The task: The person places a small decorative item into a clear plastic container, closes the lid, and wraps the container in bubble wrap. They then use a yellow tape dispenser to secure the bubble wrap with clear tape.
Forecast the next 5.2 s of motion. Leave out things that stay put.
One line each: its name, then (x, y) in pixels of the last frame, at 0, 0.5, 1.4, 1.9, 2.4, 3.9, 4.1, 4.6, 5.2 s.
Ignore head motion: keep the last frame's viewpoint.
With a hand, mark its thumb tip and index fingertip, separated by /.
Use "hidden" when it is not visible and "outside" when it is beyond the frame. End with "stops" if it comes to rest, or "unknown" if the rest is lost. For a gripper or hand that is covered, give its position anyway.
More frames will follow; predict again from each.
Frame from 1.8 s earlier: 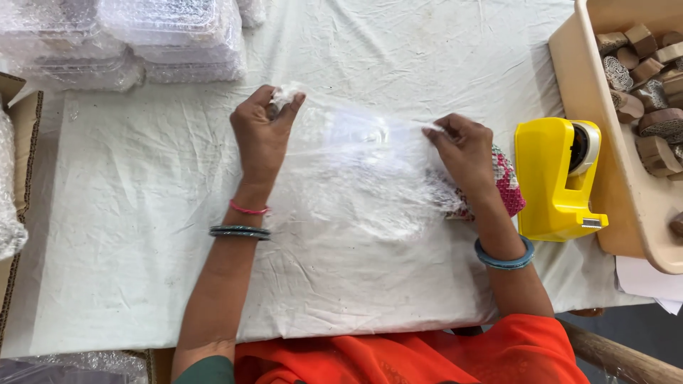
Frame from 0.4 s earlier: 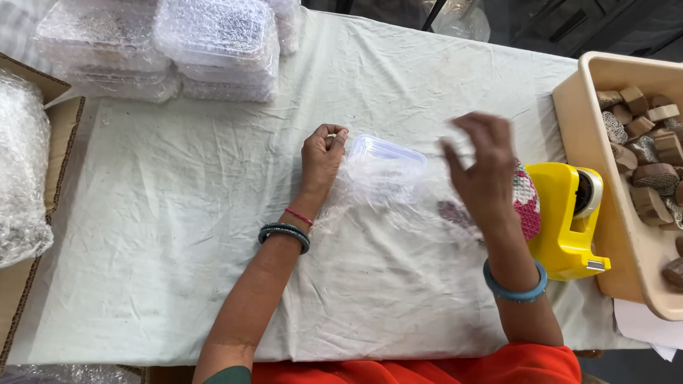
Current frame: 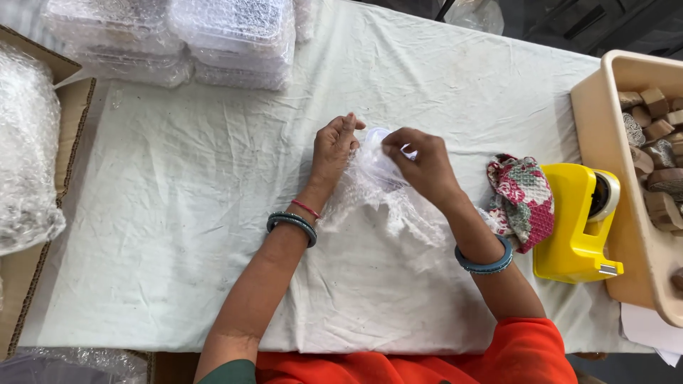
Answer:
bubble wrap sheet: (382, 192) (387, 191) (383, 196) (393, 181) (391, 199) (407, 189) (404, 185) (401, 170) (391, 165)
left hand: (354, 116)/(364, 129) (380, 147)/(377, 154) (377, 149)/(379, 146) (375, 143)/(378, 140) (376, 140)/(368, 147) (357, 126)/(355, 125) (350, 118)/(348, 131) (355, 116)/(349, 136) (330, 116)/(323, 110)
right hand: (385, 153)/(383, 147) (405, 124)/(402, 117) (386, 138)/(388, 138) (393, 113)/(393, 113) (457, 102)/(453, 89) (421, 189)/(441, 145) (437, 186)/(456, 141) (460, 164)/(455, 150) (417, 199)/(437, 144)

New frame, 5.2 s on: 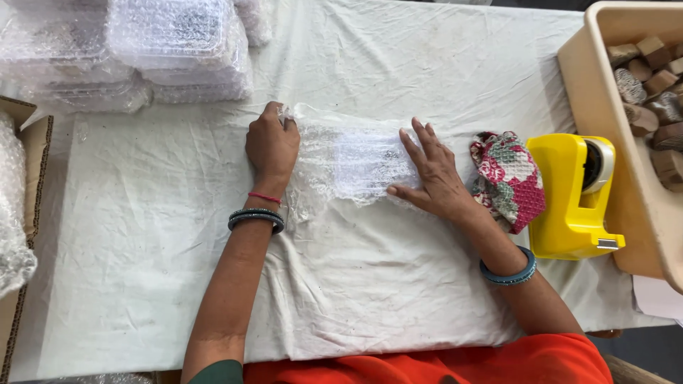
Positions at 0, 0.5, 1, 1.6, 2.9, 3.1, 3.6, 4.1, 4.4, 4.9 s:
clear plastic container with a wooden block inside: (375, 163) (375, 164) (388, 165) (380, 167) (376, 167) (377, 168) (387, 176) (399, 165) (401, 170) (395, 179)
bubble wrap sheet: (357, 160) (358, 169) (375, 172) (381, 177) (371, 180) (373, 181) (382, 179) (397, 173) (401, 178) (390, 187)
left hand: (289, 118)/(282, 113) (294, 128)/(272, 86) (382, 166)/(382, 133) (375, 205)/(378, 140) (360, 207)/(353, 132) (360, 206)/(356, 132) (343, 142)/(343, 117) (347, 163)/(314, 117) (387, 179)/(383, 121) (334, 174)/(339, 148)
right hand: (388, 191)/(401, 133) (392, 209)/(404, 143) (393, 210)/(401, 146) (442, 157)/(444, 136) (398, 207)/(408, 141) (397, 210)/(410, 138) (435, 160)/(422, 145) (464, 153)/(464, 123) (432, 172)/(446, 122) (449, 168)/(443, 155)

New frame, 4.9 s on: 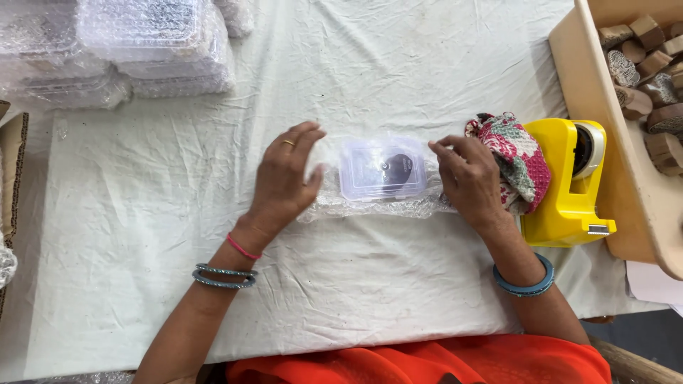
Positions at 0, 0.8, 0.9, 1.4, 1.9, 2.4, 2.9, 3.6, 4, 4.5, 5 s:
bubble wrap sheet: (379, 179) (381, 179) (381, 181) (387, 180) (385, 182) (387, 179) (388, 173) (393, 173) (390, 174) (390, 174) (385, 168)
left hand: (319, 165)/(323, 139) (386, 207)/(386, 137) (382, 207)/(386, 155) (382, 201)/(381, 169) (381, 190)/(379, 170) (386, 218)/(380, 170) (372, 196)/(382, 167) (371, 192)/(383, 166) (375, 190)/(383, 165) (376, 216)/(380, 164) (377, 193)/(376, 166)
right hand: (439, 159)/(432, 145) (423, 179)/(418, 180) (424, 179)/(417, 178) (454, 175)/(439, 160) (399, 232)/(398, 222) (423, 204)/(414, 196) (418, 211)/(413, 199) (434, 189)/(421, 178) (409, 213)/(413, 211) (401, 200)/(405, 199) (427, 186)/(416, 183)

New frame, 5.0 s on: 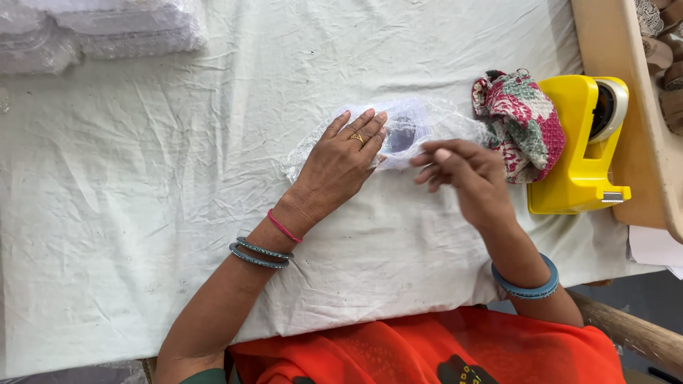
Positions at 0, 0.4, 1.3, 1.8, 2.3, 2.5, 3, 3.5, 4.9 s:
clear plastic container with a wooden block inside: (392, 131) (392, 135) (393, 139) (395, 136) (391, 138) (390, 139) (400, 140) (401, 137) (379, 142)
bubble wrap sheet: (392, 135) (392, 139) (393, 141) (395, 138) (391, 140) (390, 141) (401, 142) (400, 139) (373, 149)
left hand: (383, 163)/(382, 133) (382, 151)/(385, 133) (379, 144)/(379, 139) (379, 143)/(383, 130) (379, 143)/(385, 127) (378, 145)/(388, 124) (379, 145)/(392, 124) (379, 144)/(389, 124) (234, 109)/(234, 82)
right hand: (441, 156)/(427, 152) (404, 171)/(410, 140) (394, 141)/(404, 128) (421, 108)/(427, 103) (400, 136)/(405, 128) (403, 126)/(407, 119) (431, 160)/(439, 98) (442, 125)/(441, 118) (382, 147)/(381, 118)

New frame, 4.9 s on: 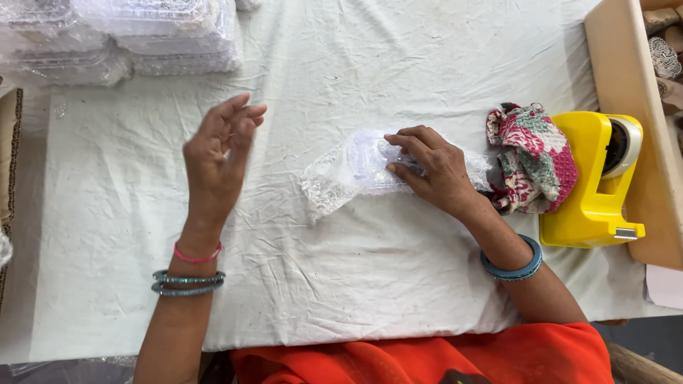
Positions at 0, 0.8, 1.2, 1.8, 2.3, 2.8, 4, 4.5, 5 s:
clear plastic container with a wooden block inside: (384, 161) (387, 161) (390, 163) (396, 162) (391, 164) (393, 165) (398, 161) stops
bubble wrap sheet: (379, 167) (389, 166) (390, 166) (398, 165) (394, 166) (396, 167) (403, 163) stops
left hand: (254, 124)/(256, 100) (385, 189)/(384, 168) (356, 170)/(364, 156) (385, 179)/(383, 157) (386, 179)/(373, 121) (386, 183)/(383, 152) (386, 183)/(387, 162) (378, 176)/(390, 156) (374, 182)/(395, 163)
right hand: (387, 166)/(387, 139) (393, 168)/(383, 148) (407, 154)/(398, 148) (411, 163)/(408, 141) (398, 164)/(398, 157) (396, 178)/(395, 160) (411, 172)/(408, 163) (422, 171)/(407, 159) (423, 177)/(408, 154)

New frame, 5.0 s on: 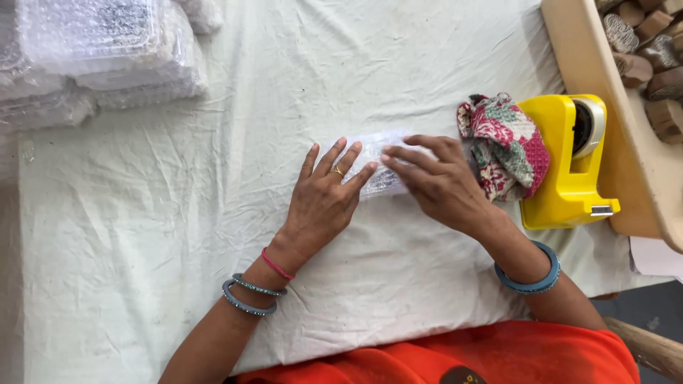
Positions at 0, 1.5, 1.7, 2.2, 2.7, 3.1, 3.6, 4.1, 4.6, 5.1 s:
bubble wrap sheet: (383, 166) (395, 164) (394, 163) (391, 162) (398, 162) (380, 163) (377, 166) (380, 166) (385, 162) (401, 162)
strip of clear tape: hidden (602, 169) (599, 180) (584, 212) (591, 215) (380, 155) (369, 152) (372, 156) (381, 163) (384, 162)
left hand: (355, 187)/(373, 166) (352, 187)/(372, 167) (351, 186)/(371, 165) (349, 186)/(369, 166) (357, 182)/(373, 161) (359, 182)/(374, 161) (358, 180)/(373, 161) (361, 178)/(364, 148) stops
right hand: (403, 176)/(384, 156) (616, 187)/(611, 187) (617, 207)/(610, 210) (589, 223)/(585, 227) (582, 218)/(580, 222) (385, 152)/(390, 157) (370, 148)/(383, 151) (369, 152)/(384, 148) (387, 163)/(419, 166) (509, 171)/(520, 177)

